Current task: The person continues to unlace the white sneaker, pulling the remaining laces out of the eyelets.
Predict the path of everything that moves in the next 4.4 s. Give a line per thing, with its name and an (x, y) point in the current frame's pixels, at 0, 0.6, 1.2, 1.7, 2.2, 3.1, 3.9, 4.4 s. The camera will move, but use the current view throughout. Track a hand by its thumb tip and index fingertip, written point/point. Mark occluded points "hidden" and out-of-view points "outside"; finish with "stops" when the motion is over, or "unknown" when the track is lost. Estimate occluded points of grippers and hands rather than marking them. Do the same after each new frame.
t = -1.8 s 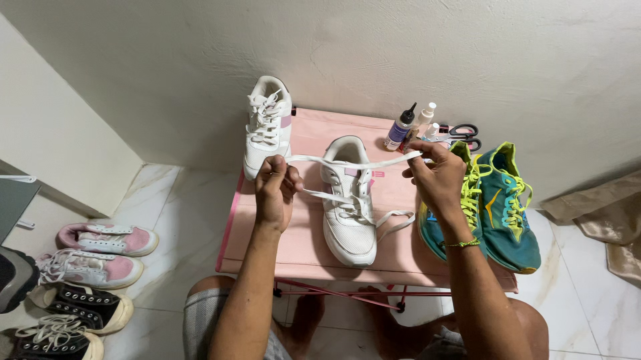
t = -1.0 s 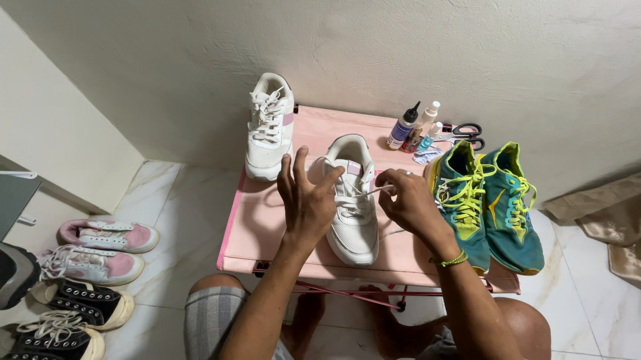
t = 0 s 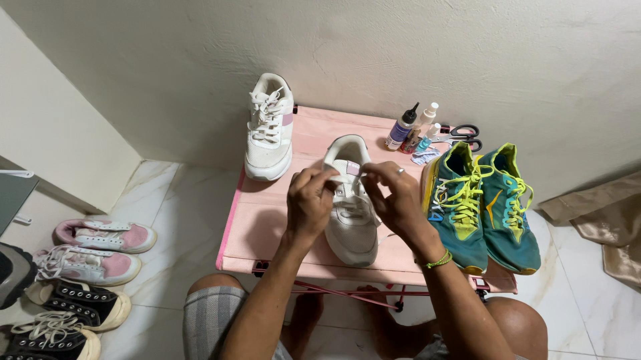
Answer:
left hand: (335, 179)/(337, 174) (353, 205)/(352, 193) (343, 200)/(350, 188) (346, 209)/(339, 195) (347, 194)/(349, 191) (339, 191)/(339, 178) (342, 195)/(343, 184) (343, 196)/(345, 185)
right hand: (365, 179)/(361, 169) (388, 190)/(383, 185) (382, 204)/(376, 200) (387, 192)/(388, 188) (371, 208)/(365, 199) (369, 209)/(366, 203) (372, 208)/(369, 206) (371, 213)/(365, 200)

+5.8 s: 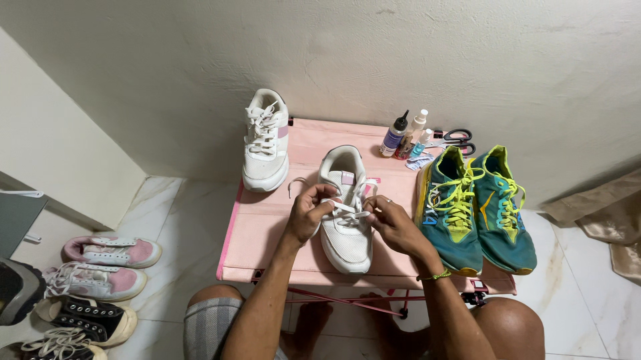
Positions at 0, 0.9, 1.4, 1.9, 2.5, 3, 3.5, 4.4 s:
left hand: (334, 203)/(336, 191) (334, 202)/(336, 190) (333, 201)/(337, 191) (330, 195)/(335, 189) (333, 195)/(337, 188) (327, 191)/(330, 187) stops
right hand: (369, 217)/(369, 216) (363, 212)/(367, 210) (367, 207)/(369, 210) (369, 205)/(370, 209) (379, 209)/(379, 214) (368, 209)/(376, 214) (372, 208)/(375, 215) (378, 207)/(380, 212)

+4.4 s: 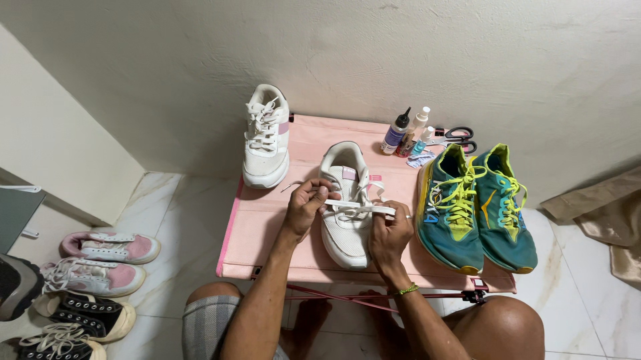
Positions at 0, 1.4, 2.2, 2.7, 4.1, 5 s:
right hand: (379, 205)/(381, 209) (373, 198)/(373, 202) (364, 201)/(367, 203) (385, 196)/(382, 202) (368, 199)/(372, 198) (379, 198)/(379, 202)

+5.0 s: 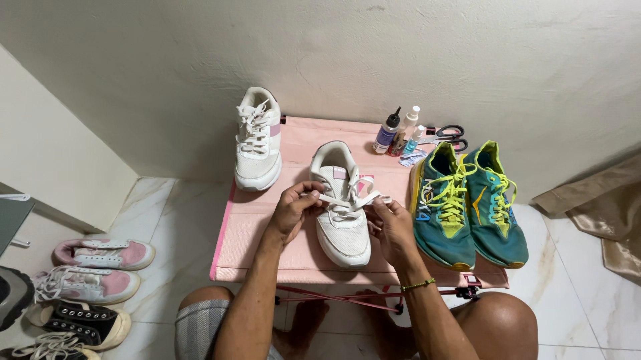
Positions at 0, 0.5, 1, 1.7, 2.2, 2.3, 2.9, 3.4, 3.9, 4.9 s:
left hand: (319, 192)/(323, 187) (324, 195)/(325, 188) (329, 198)/(326, 188) (326, 198)/(326, 188) (331, 202)/(331, 191) (333, 203)/(333, 193) (337, 210)/(343, 207) (334, 206)/(338, 205) (330, 203)/(334, 202) (340, 211)/(344, 199)
right hand: (373, 199)/(374, 203) (360, 202)/(364, 199) (361, 203)/(361, 201) (360, 202)/(364, 198) (379, 193)/(377, 201) (386, 194)/(384, 218) (371, 204)/(371, 205) (355, 219)/(356, 215) (353, 217)/(362, 219) (351, 219)/(355, 204)

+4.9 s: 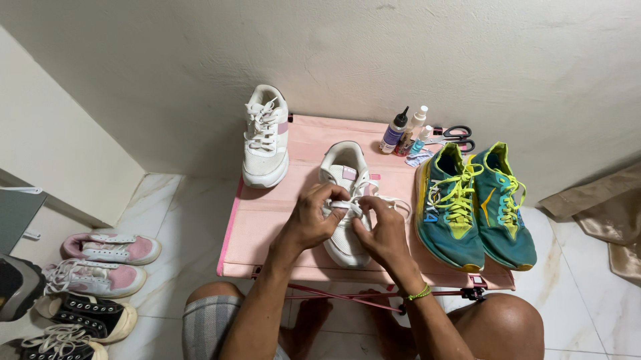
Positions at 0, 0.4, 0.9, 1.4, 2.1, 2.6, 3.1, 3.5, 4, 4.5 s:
white shoelace: (355, 206) (371, 206) (372, 198) (361, 201) stops
left hand: (345, 210)/(349, 198) (350, 214)/(355, 202) (347, 209)/(346, 206) (351, 207)/(352, 198) (337, 206)/(338, 194) (350, 218)/(351, 197) (352, 227)/(347, 222) (350, 227)/(344, 228) (351, 220)/(344, 221) (344, 207)/(345, 199)
right hand: (356, 218)/(360, 203) (404, 195)/(405, 191) (439, 185)/(445, 183) (383, 203)/(380, 199) (364, 219)/(368, 211) (357, 224)/(377, 190) (359, 228)/(372, 215) (366, 214)/(389, 192) (359, 229)/(378, 203) (357, 229)/(369, 214)

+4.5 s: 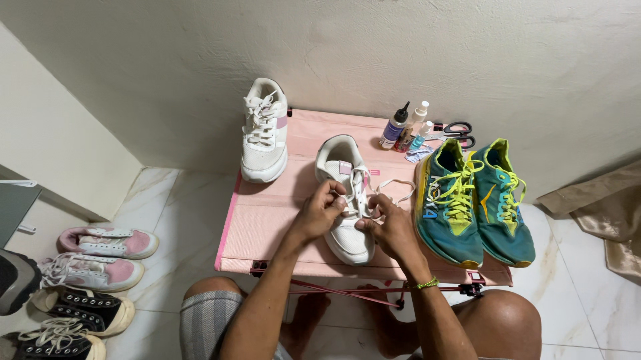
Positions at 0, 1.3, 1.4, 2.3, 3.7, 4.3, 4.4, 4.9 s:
left hand: (344, 202)/(345, 194) (348, 199)/(345, 197) (353, 195)/(348, 192) (339, 190)/(348, 196) (346, 203)/(344, 212) (353, 206)/(347, 210) (362, 211)/(350, 208) (367, 214)/(352, 210)
right hand: (356, 224)/(368, 209) (371, 209)/(375, 198) (370, 210)/(384, 196) (347, 220)/(372, 186) (363, 210)/(375, 202) (368, 208)/(378, 203) stops

